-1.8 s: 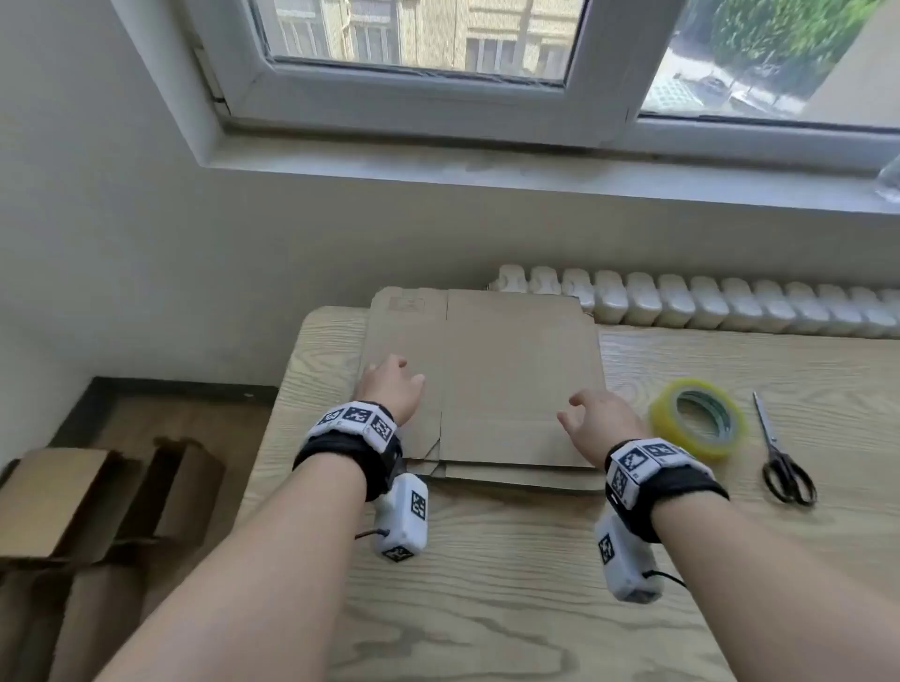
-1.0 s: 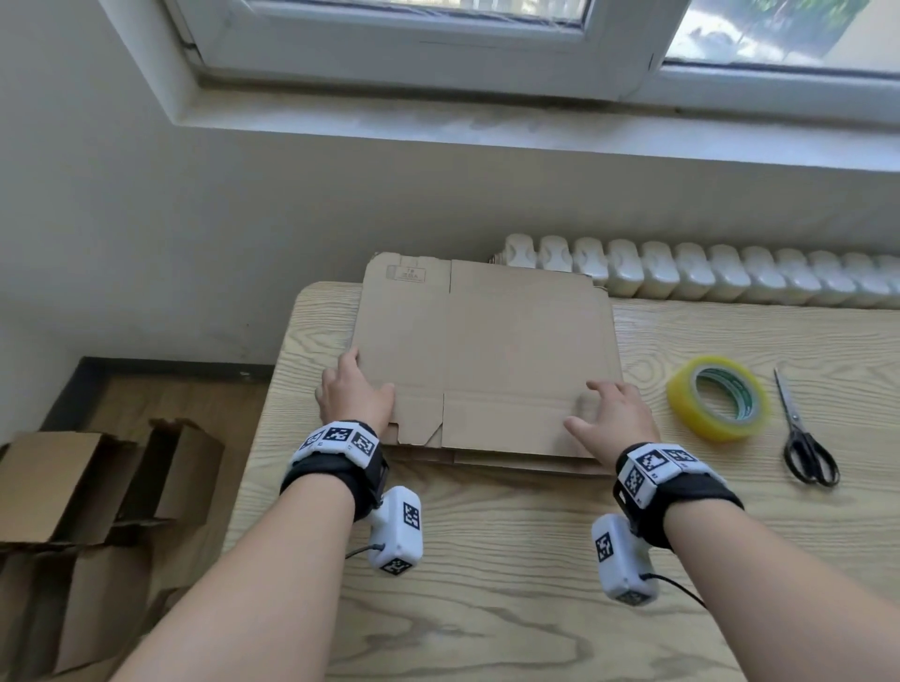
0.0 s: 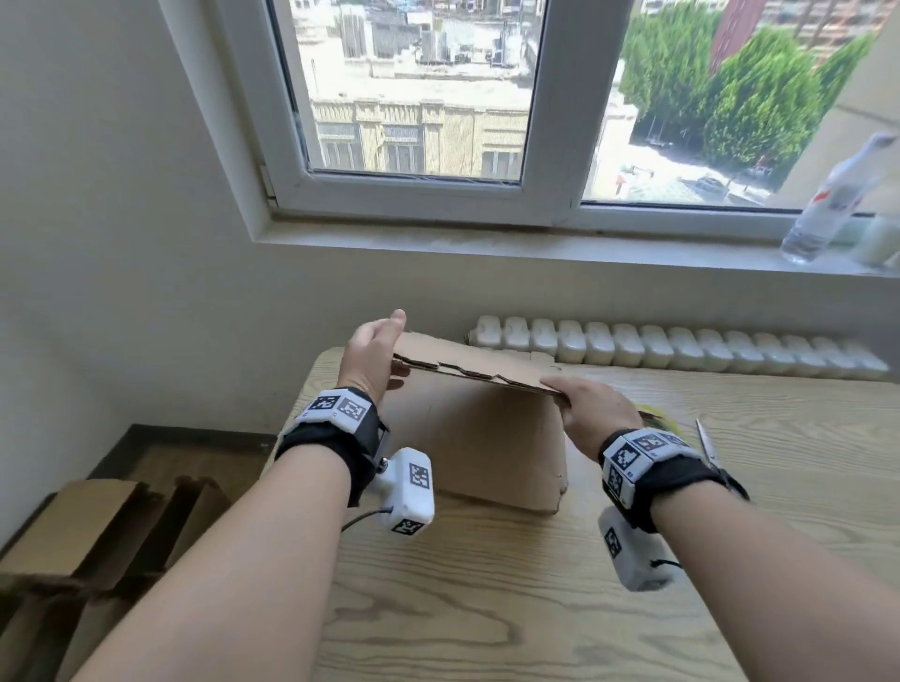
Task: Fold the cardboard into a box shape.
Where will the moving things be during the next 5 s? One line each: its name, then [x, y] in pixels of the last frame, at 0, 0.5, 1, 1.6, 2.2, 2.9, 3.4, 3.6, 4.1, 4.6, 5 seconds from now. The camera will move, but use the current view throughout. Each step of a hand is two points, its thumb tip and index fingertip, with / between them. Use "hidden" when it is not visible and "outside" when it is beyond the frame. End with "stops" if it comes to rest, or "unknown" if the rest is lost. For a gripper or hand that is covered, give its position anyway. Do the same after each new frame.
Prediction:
brown cardboard box: [478, 377] [644, 487] [662, 556] [660, 561] [646, 580] [703, 619] [704, 634] [700, 624] [726, 620] [750, 599] [732, 596]
left hand: [400, 312]/[399, 327] [492, 337]/[492, 365] [622, 455]/[591, 457] [624, 452]/[586, 450] [647, 475]/[632, 456] [714, 501]/[653, 481] [666, 471]/[641, 423] [760, 477]/[675, 437] [743, 510]/[722, 481] [703, 494]/[716, 472] [689, 468]/[711, 395]
right hand: [563, 397]/[537, 375] [720, 411]/[670, 369] [720, 474]/[697, 446] [704, 476]/[720, 482] [681, 446]/[686, 456] [701, 449]/[665, 442] [717, 484]/[728, 456] [724, 484]/[729, 442] [730, 490]/[735, 437] [816, 463]/[817, 413] [827, 517]/[841, 537]

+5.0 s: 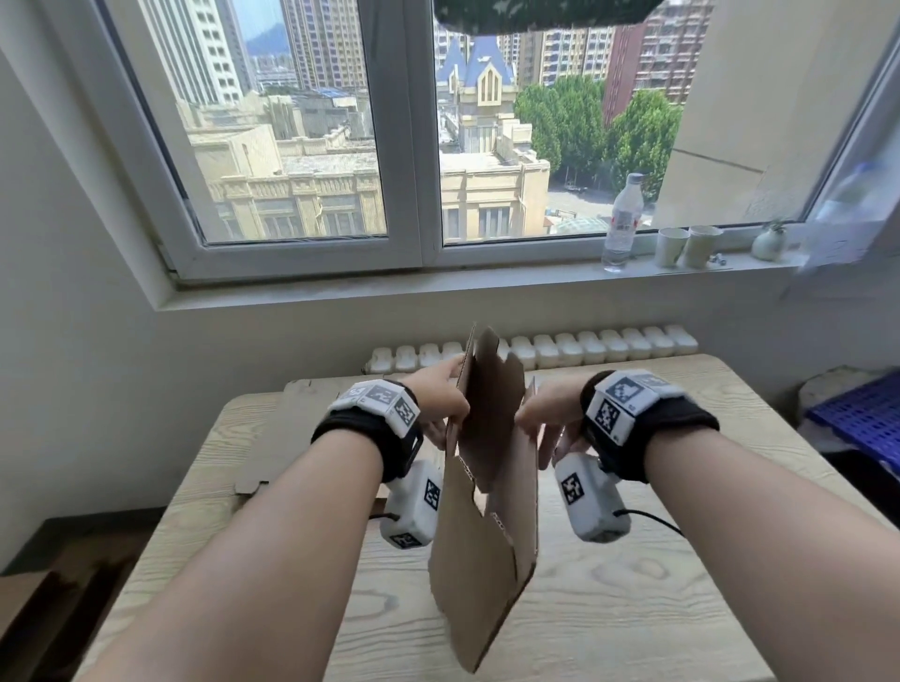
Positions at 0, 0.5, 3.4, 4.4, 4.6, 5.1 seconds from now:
brown cardboard box: [487, 499] [486, 471] [446, 496] [438, 475] [437, 468] [450, 424]
left hand: [450, 415]/[475, 365] [451, 407]/[419, 387] [347, 598]/[354, 579] [370, 602]/[365, 583] [358, 593]/[358, 579] [389, 451]/[373, 453]
right hand: [533, 429]/[536, 438] [516, 382]/[513, 379] [551, 546]/[533, 547] [514, 562]/[506, 538] [514, 550]/[506, 527] [506, 425]/[514, 444]

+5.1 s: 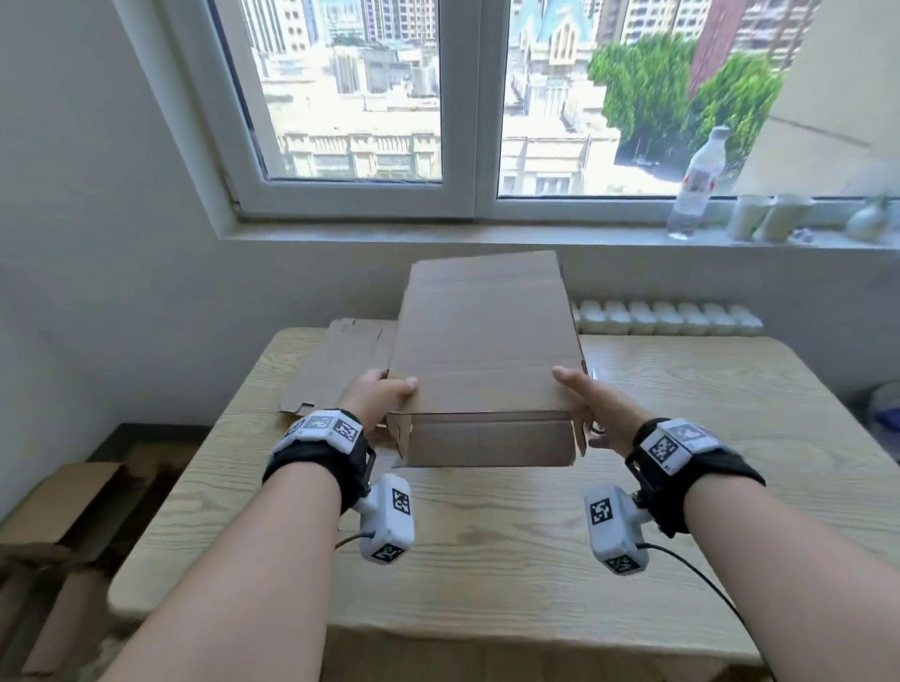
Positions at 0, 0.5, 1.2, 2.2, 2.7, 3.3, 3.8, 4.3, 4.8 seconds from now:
brown cardboard box: [487, 360] [504, 357] [483, 441] [459, 428] [464, 431] [475, 427] [487, 424] [479, 422] [480, 421]
left hand: [425, 379]/[409, 381] [425, 332]/[424, 327] [387, 376]/[382, 348] [410, 365]/[405, 355] [421, 398]/[415, 363] [415, 408]/[417, 355] [425, 414]/[424, 351] [415, 426]/[434, 354] [444, 409]/[424, 356]
right hand: [544, 363]/[550, 389] [572, 341]/[584, 350] [575, 382]/[586, 375] [448, 416]/[448, 343] [444, 418]/[449, 353] [503, 347]/[500, 329] [580, 370]/[582, 368] [566, 366]/[575, 371] [541, 375]/[546, 389]

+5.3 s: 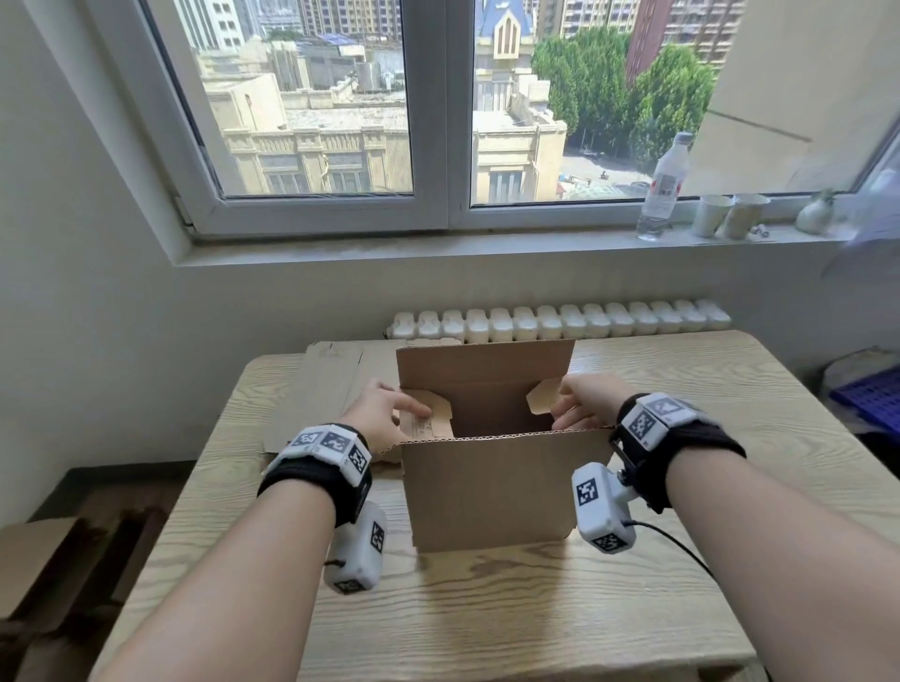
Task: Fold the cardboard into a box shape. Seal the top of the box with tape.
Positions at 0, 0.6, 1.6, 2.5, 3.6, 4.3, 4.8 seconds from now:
brown cardboard box: [492, 453] [503, 455] [508, 451] [530, 458] [538, 443] [541, 436] [535, 441]
yellow tape roll: hidden hidden hidden [540, 374] [540, 374] [540, 374] [591, 358]
left hand: [410, 450]/[428, 418] [462, 440]/[440, 421] [440, 441]/[395, 340] [491, 411]/[489, 403] [514, 422]/[516, 405] stops
right hand: [565, 393]/[559, 415] [545, 389]/[551, 413] [556, 434]/[580, 327] [551, 428]/[546, 403] [571, 389]/[562, 392] unknown

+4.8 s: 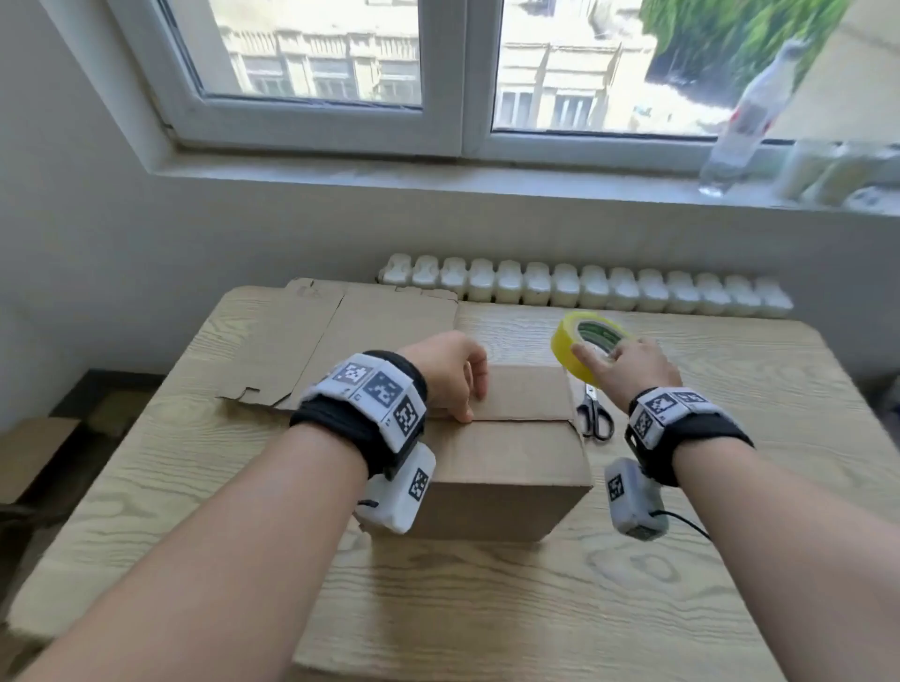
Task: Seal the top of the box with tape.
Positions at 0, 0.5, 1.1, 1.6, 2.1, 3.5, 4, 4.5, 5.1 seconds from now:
brown cardboard box: [485, 450] [436, 495] [315, 628] stops
yellow tape roll: [591, 346] [517, 379] [465, 335] [386, 317] [343, 369] [329, 348] [345, 364] [343, 360] [345, 352]
left hand: [472, 416]/[483, 396] [453, 373]/[460, 393] [439, 260]/[471, 298] [337, 182]/[354, 252] [339, 245]/[341, 270] [318, 227]/[347, 260] [380, 257]/[379, 262] [364, 254]/[369, 266] [371, 220]/[332, 261]
right hand: [571, 340]/[608, 368] [504, 422]/[554, 401] [452, 400]/[506, 366] [440, 278]/[474, 317] [346, 351]/[413, 323] [380, 358]/[392, 325] [396, 350]/[380, 330] [334, 355]/[373, 337] [388, 330]/[378, 302]

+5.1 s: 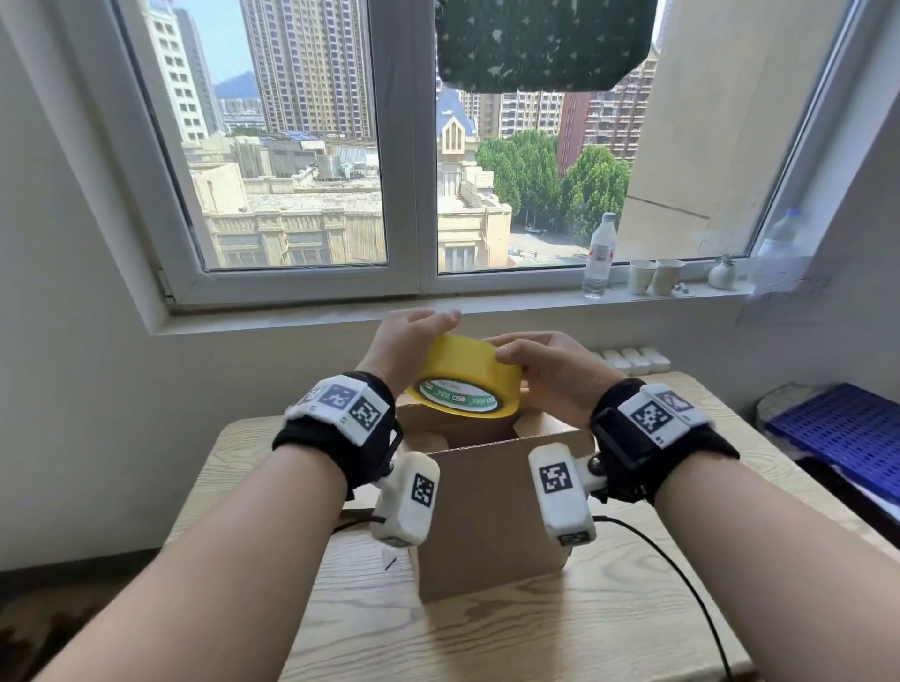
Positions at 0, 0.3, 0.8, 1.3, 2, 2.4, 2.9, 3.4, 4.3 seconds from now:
yellow tape roll: [463, 377] [467, 380] [470, 368] [475, 374] [464, 358] [476, 378] stops
left hand: [458, 312]/[448, 332] [463, 333]/[449, 337] [460, 299]/[462, 317] [469, 320]/[467, 333] [430, 317]/[446, 337] [474, 303]/[467, 337] [469, 322]/[471, 341] [464, 323]/[464, 339] [466, 324]/[464, 340]
right hand: [490, 356]/[467, 353] [503, 361]/[476, 354] [513, 358]/[487, 358] [511, 358]/[486, 354] [521, 356]/[481, 334] [504, 361]/[482, 345] [494, 358]/[480, 356] [493, 351]/[485, 356] [491, 349]/[490, 359]

